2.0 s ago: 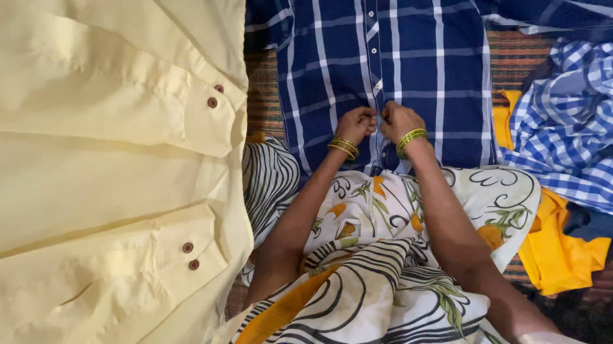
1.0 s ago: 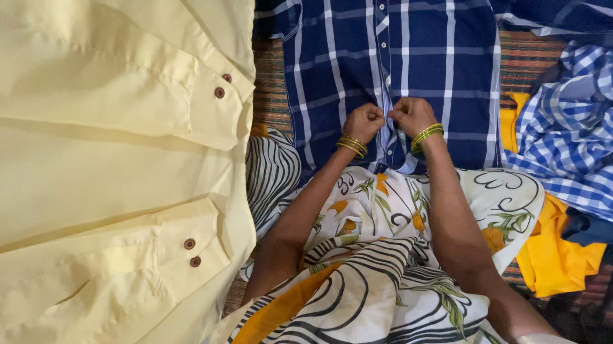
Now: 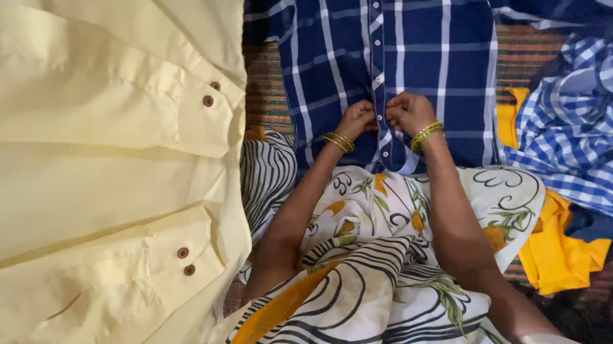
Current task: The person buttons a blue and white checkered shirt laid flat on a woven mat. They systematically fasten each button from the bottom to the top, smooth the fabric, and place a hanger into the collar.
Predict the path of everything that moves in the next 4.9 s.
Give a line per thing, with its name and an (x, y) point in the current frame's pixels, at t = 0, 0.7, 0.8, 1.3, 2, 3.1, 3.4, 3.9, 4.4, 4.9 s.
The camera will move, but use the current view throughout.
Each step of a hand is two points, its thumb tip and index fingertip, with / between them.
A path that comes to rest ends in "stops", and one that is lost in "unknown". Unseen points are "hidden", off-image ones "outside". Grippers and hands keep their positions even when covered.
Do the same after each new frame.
left hand: (374, 112)/(375, 112) (383, 117)/(379, 115) (380, 117)/(378, 115) (380, 119)/(377, 116) (375, 121)/(372, 118) (376, 121)/(374, 114) (372, 118)/(369, 112) (365, 127)/(362, 121) (381, 87)/(379, 85) (381, 78)/(377, 78)
right hand: (389, 111)/(390, 107) (389, 108)/(390, 106) (387, 109)/(389, 108) (385, 116)/(386, 115) (383, 121)/(382, 122) (377, 118)/(382, 122) (400, 106)/(401, 109) (384, 91)/(384, 81) (386, 84)/(387, 82) (387, 78)/(387, 78)

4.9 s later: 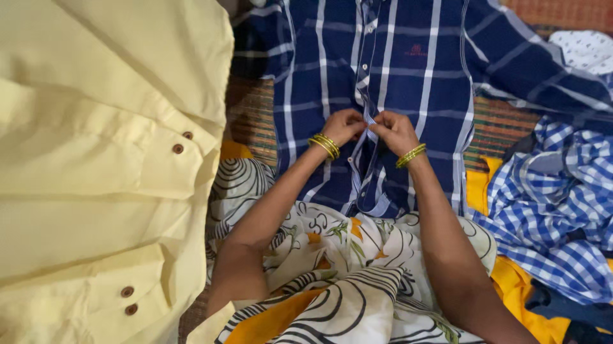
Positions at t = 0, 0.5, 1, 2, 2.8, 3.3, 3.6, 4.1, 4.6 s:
navy and white plaid shirt: (374, 94) (377, 94) (376, 95) (382, 89) (377, 99) (374, 108) stops
left hand: (366, 124)/(364, 122) (369, 124)/(362, 126) (371, 133)/(365, 127) (362, 123)/(361, 121) (363, 131)/(363, 125) (364, 145)/(367, 135) (360, 143)/(364, 136) (367, 130)/(364, 129) (367, 129)/(363, 124)
right hand: (371, 126)/(372, 126) (374, 127)/(376, 119) (374, 131)/(377, 130) (382, 126)/(385, 126) (372, 142)/(389, 128) (365, 150)/(372, 129) (380, 136)/(375, 129) (370, 135)/(375, 132) (374, 133)/(378, 129)

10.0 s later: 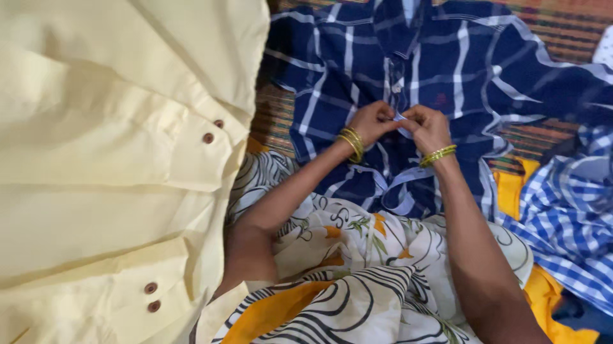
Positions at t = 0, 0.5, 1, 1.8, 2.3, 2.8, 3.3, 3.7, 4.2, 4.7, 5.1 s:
navy and white plaid shirt: (397, 109) (394, 111) (393, 112) (397, 109) (398, 110) (394, 122) (396, 115) stops
left hand: (401, 125)/(389, 116) (390, 123)/(387, 120) (398, 128)/(390, 121) (395, 124)/(392, 117) (365, 118)/(363, 108) (386, 140)/(389, 122) (384, 119)/(384, 110) (389, 128)/(386, 114) (390, 120)/(385, 118) stops
right hand: (402, 122)/(402, 119) (399, 122)/(404, 119) (398, 124)/(399, 123) (397, 121)/(401, 125) (429, 113)/(428, 116) (401, 167)/(402, 166) (377, 143)/(397, 126) (396, 125)/(396, 124) (395, 122)/(399, 119) (399, 114)/(403, 115) (399, 119)/(401, 114)

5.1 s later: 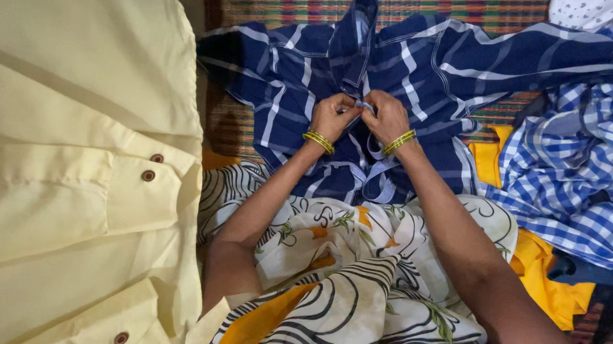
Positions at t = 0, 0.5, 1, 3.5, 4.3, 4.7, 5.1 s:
navy and white plaid shirt: (360, 103) (357, 103) (359, 104) (377, 60) (375, 107) (378, 116) (369, 93)
left hand: (360, 109)/(355, 105) (361, 113)/(357, 106) (360, 114)/(358, 103) (341, 2)/outside (284, 161)/(269, 137) (265, 175)/(263, 155) (332, 221)/(335, 214)
right hand: (366, 109)/(368, 103) (361, 110)/(362, 110) (365, 113)/(366, 112) (446, 6)/outside (364, 228)/(359, 212) (366, 228)/(365, 211) (370, 195)/(375, 187)

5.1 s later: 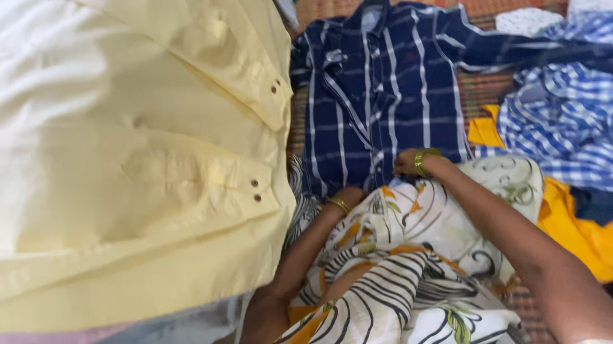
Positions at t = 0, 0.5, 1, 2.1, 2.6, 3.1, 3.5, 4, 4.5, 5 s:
navy and white plaid shirt: (378, 96) (383, 93) (377, 95) (389, 94) (385, 99) (412, 94) (409, 97) (402, 102) (400, 107) (409, 104)
left hand: (368, 202)/(369, 200) (353, 78)/(343, 57) (331, 18)/(330, 30) (420, 175)/(415, 145) (420, 204)/(427, 182) (422, 200)/(429, 183) (385, 166)/(374, 145) (322, 160)/(318, 151) (348, 185)/(354, 179) (349, 154)/(342, 143)
right hand: (395, 169)/(397, 167) (392, 117)/(397, 121) (388, 115)/(388, 115) (445, 76)/(451, 69) (524, 50)/(536, 36) (537, 36)/(544, 23) (432, 121)/(433, 118) (417, 191)/(414, 190) (418, 194)/(418, 191) (405, 169)/(408, 168)

